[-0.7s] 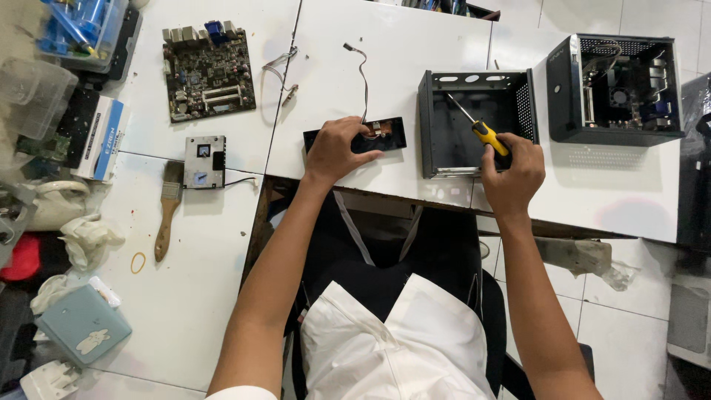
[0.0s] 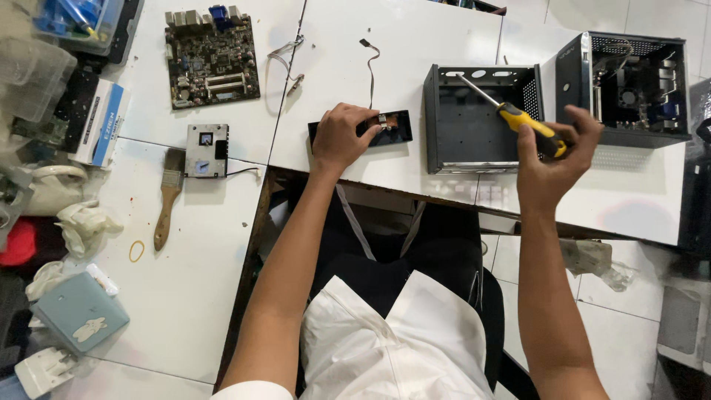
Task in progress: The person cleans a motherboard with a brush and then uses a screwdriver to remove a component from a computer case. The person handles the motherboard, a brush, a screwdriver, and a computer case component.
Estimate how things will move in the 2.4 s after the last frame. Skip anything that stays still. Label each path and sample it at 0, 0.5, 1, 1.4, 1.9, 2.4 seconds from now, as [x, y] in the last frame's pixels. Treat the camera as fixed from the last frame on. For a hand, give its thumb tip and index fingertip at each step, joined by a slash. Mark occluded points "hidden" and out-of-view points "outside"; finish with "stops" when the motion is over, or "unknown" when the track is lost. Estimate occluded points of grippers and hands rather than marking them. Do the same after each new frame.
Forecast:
yellow and black screwdriver: [511, 114] [435, 94] [440, 109] stops
right hand: [529, 125]/[566, 111] [448, 74]/[453, 78] [462, 91]/[460, 94] [472, 91]/[466, 92] [460, 84]/[458, 89] [465, 84]/[463, 86]

